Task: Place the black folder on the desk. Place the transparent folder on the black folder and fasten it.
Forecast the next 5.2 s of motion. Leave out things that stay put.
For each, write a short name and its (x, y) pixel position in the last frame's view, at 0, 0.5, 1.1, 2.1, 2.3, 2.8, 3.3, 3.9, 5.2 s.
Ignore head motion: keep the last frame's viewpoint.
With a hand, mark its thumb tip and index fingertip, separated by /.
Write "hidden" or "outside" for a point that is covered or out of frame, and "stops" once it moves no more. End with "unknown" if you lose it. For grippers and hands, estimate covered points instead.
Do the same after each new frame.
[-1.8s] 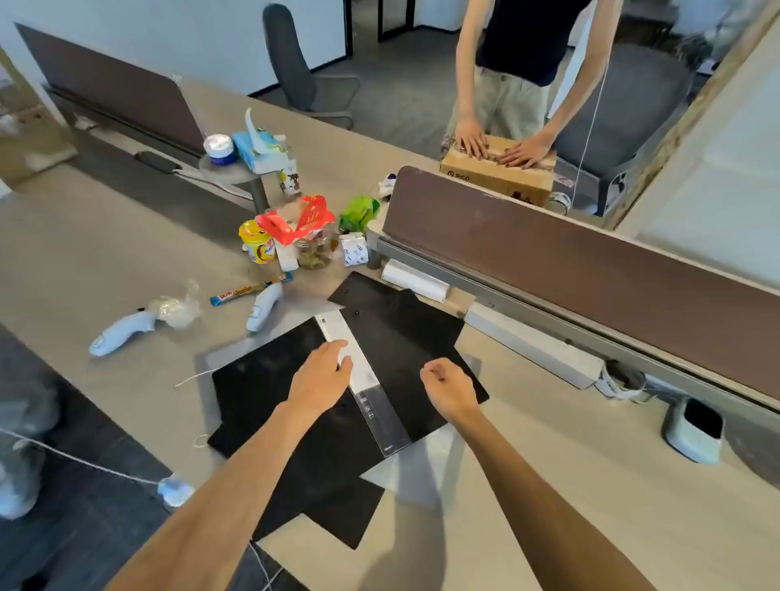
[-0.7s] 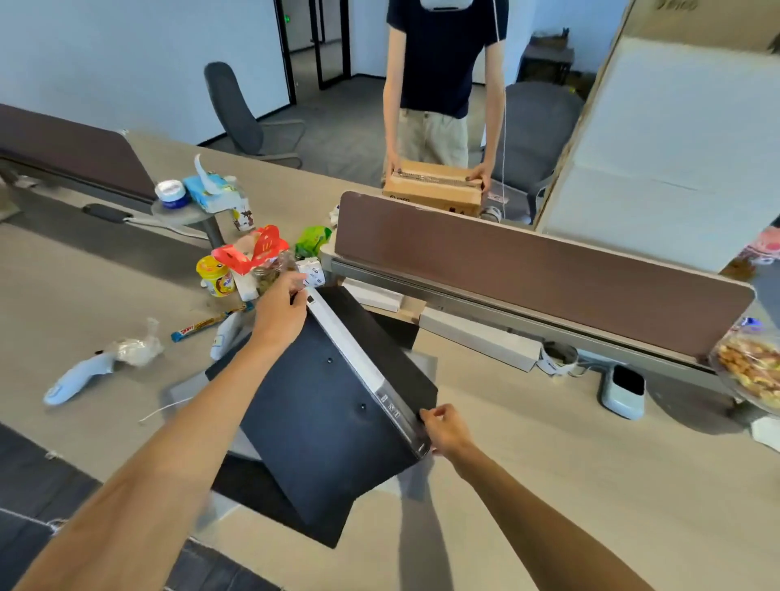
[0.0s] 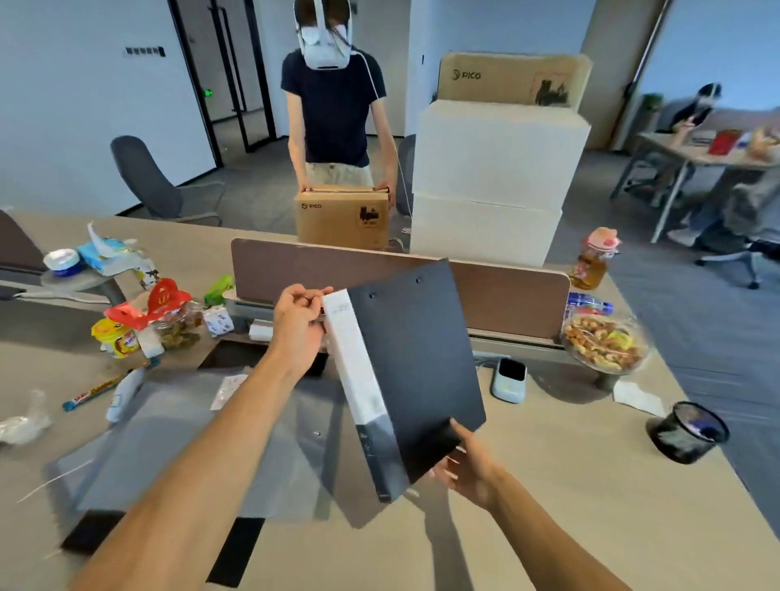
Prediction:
black folder with white spine label: (402, 372) (415, 385) (427, 478) (491, 484) stops
transparent folder with button and cord: (213, 445) (213, 445) (213, 445) (213, 445) (213, 445) (213, 445) (228, 444) (251, 414) (344, 440)
left hand: (319, 309)/(310, 293) (352, 341)/(350, 335) (387, 436)/(390, 419) (394, 475)/(396, 446) (336, 479)/(341, 454) (243, 450)/(248, 432) (238, 440)/(248, 421) (220, 402)/(203, 384) (303, 414)/(296, 384)
right hand: (447, 423)/(435, 435) (457, 447)/(474, 437) (483, 469)/(484, 479) (452, 445)/(455, 442) (385, 451)/(389, 449) (317, 440)/(319, 438) (316, 418)/(315, 421) (308, 378)/(303, 365) (387, 433)/(403, 404)

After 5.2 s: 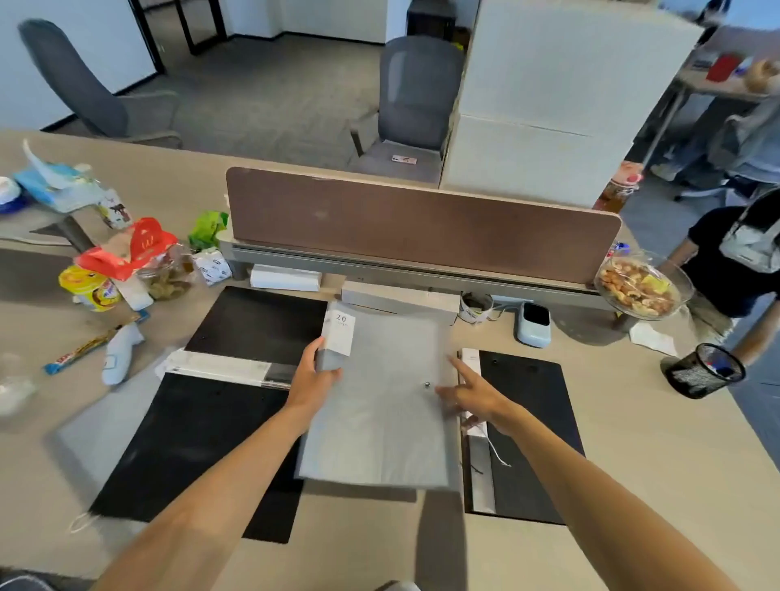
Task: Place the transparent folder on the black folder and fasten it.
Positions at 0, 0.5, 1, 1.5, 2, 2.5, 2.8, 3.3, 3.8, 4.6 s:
transparent folder with button and cord: (384, 396) (353, 428) stops
left hand: (340, 373)/(326, 340) (319, 401)/(329, 380) (365, 457)/(383, 423) (364, 462)/(372, 422) (374, 455)/(377, 417) (366, 447)/(372, 411) (363, 444)/(372, 409) (379, 458)/(387, 413) (380, 456)/(377, 409) (379, 457)/(366, 407)
right hand: (437, 390)/(447, 358) (437, 427)/(432, 421) (444, 442)/(432, 426) (433, 435)/(427, 436) (435, 427)/(428, 434) (392, 425)/(389, 426) (392, 418)/(389, 416) (416, 418)/(417, 419) (415, 434)/(411, 431) (398, 411)/(403, 410)

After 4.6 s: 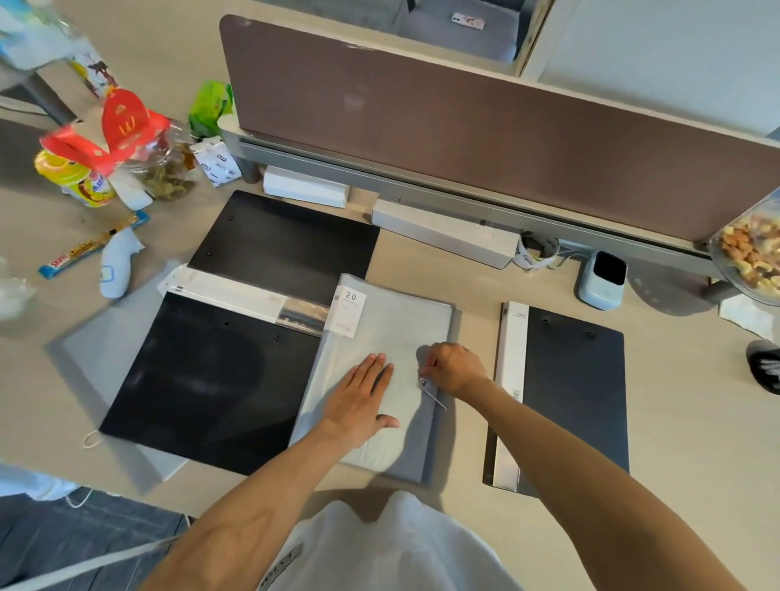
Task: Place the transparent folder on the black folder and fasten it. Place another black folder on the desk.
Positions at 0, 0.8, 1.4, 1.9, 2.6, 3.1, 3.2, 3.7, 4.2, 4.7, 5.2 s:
transparent folder with button and cord: (378, 375) (378, 373) (377, 375) (383, 375) (436, 354) (549, 410) (554, 414) (568, 411) (574, 405) stops
left hand: (398, 415)/(390, 358) (400, 414)/(392, 358) (400, 413)/(392, 358) (363, 375)/(364, 345) (401, 315)/(398, 305) (517, 376)/(494, 345) (524, 390)/(506, 362) (533, 394)/(527, 366) (415, 374)/(410, 359) (256, 335)/(261, 321) (192, 289)/(177, 271)
right hand: (424, 368)/(430, 365) (454, 405)/(443, 387) (432, 391)/(433, 390) (436, 387)/(436, 382) (498, 356)/(493, 359) (627, 422)/(625, 420) (628, 428)/(638, 424) (629, 419)/(631, 401) (488, 378)/(483, 363) (353, 336)/(357, 331) (334, 312)/(340, 312)

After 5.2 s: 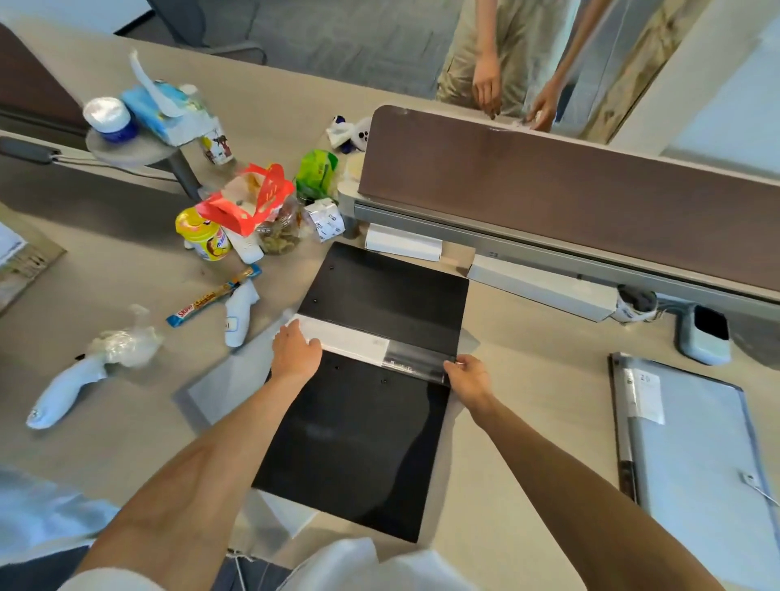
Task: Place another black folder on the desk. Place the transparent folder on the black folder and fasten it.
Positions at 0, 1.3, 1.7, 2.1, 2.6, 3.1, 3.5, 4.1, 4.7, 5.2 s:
transparent folder with button and cord: (697, 463) (697, 463) (697, 463) (697, 463) (697, 463) (697, 463) (697, 463) (697, 463) (695, 475) (592, 443)
black folder with white spine label: (366, 366) (521, 397) (554, 350) (484, 358) (482, 385) (520, 442) (555, 439) (552, 432) stops
left hand: (312, 339)/(295, 322) (434, 327)/(413, 314) (455, 315)/(430, 314) (426, 348)/(392, 345) (448, 397)/(434, 380) (471, 433)/(467, 410) (516, 417)/(500, 393) (640, 449)/(614, 416) (692, 463)/(649, 438) (594, 438)/(567, 410)
right hand: (447, 364)/(448, 364) (650, 368)/(633, 360) (677, 376)/(674, 370) (580, 413)/(582, 428) (580, 436)/(572, 442) (603, 477)/(597, 472) (652, 470)/(639, 458) (754, 487)/(740, 471) outside (699, 456)/(688, 464)

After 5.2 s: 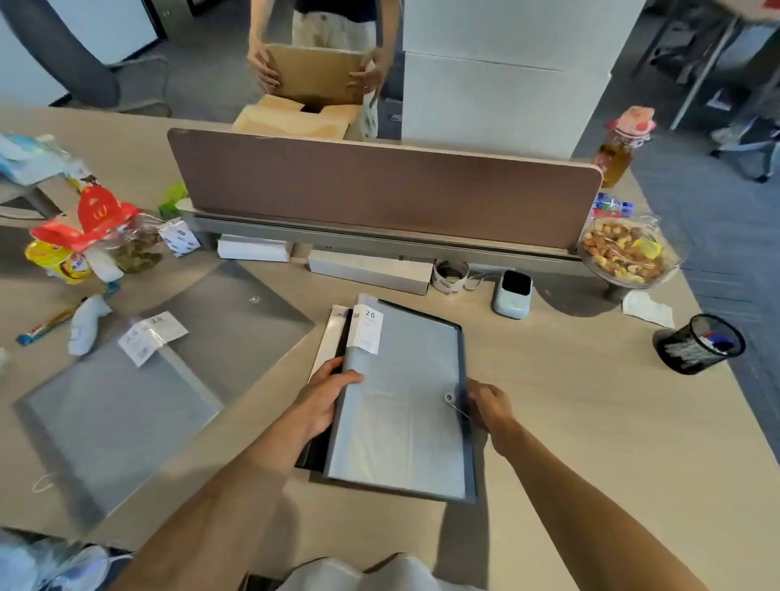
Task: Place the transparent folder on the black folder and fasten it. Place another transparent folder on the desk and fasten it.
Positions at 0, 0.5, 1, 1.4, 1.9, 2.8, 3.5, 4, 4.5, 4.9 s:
transparent folder with button and cord: (405, 396) (358, 395) (367, 395) (430, 411) (507, 422) (503, 374) stops
transparent folder with button and cord: (171, 378) (171, 378) (171, 378) (171, 378) (171, 378) (171, 378) (188, 383) (194, 390) (210, 399) (250, 336)
left hand: (366, 380)/(357, 363) (311, 377)/(309, 362) (328, 367)/(330, 359) (395, 384)/(391, 371) (471, 397)/(460, 382) (295, 359)/(291, 346) (196, 362)/(187, 338) (211, 382)/(196, 349) (221, 389)/(215, 366) (206, 349)/(153, 337)
right hand: (471, 386)/(465, 396) (409, 384)/(414, 388) (410, 388)/(415, 391) (479, 399)/(485, 396) (556, 406)/(558, 402) (349, 342)/(357, 326) (259, 319)/(277, 311) (280, 320)/(300, 321) (279, 328)/(269, 323) (302, 300)/(293, 289)

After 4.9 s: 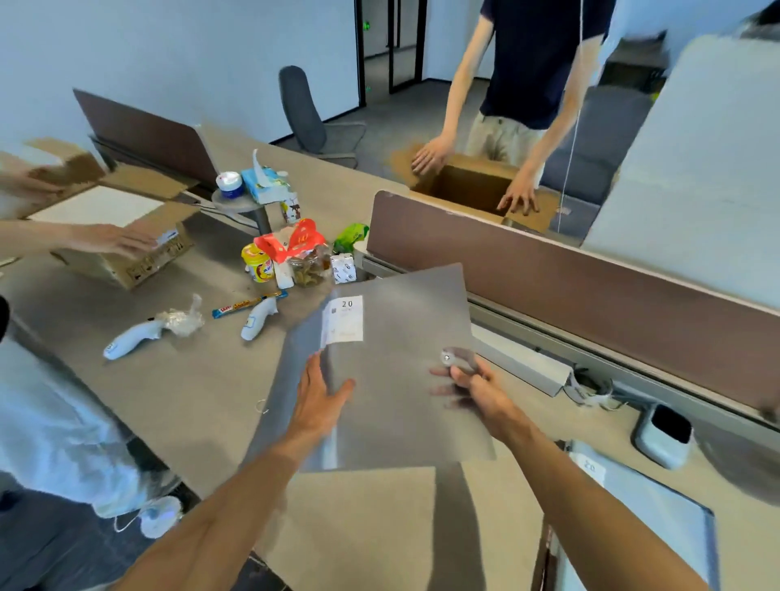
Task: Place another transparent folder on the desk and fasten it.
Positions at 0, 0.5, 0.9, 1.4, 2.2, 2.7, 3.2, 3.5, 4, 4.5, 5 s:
transparent folder with button and cord: (384, 378) (428, 374) (394, 399) (350, 402) stops
left hand: (355, 379)/(317, 352) (379, 370)/(377, 363) (348, 391)/(351, 385) (314, 394)/(307, 382) (360, 414)/(359, 378) (351, 420)/(358, 374) (342, 435)/(371, 403) (350, 418)/(378, 393) (350, 422)/(376, 395) (350, 420)/(375, 394) (351, 421)/(367, 383)
right hand: (452, 367)/(444, 353) (484, 369)/(484, 352) (445, 396)/(441, 389) (418, 416)/(411, 413) (385, 398)/(373, 383) (370, 398)/(373, 379) (409, 404)/(396, 394) (408, 415)/(399, 413) (401, 417)/(396, 415) (401, 414)/(403, 413) (387, 447)/(380, 421)

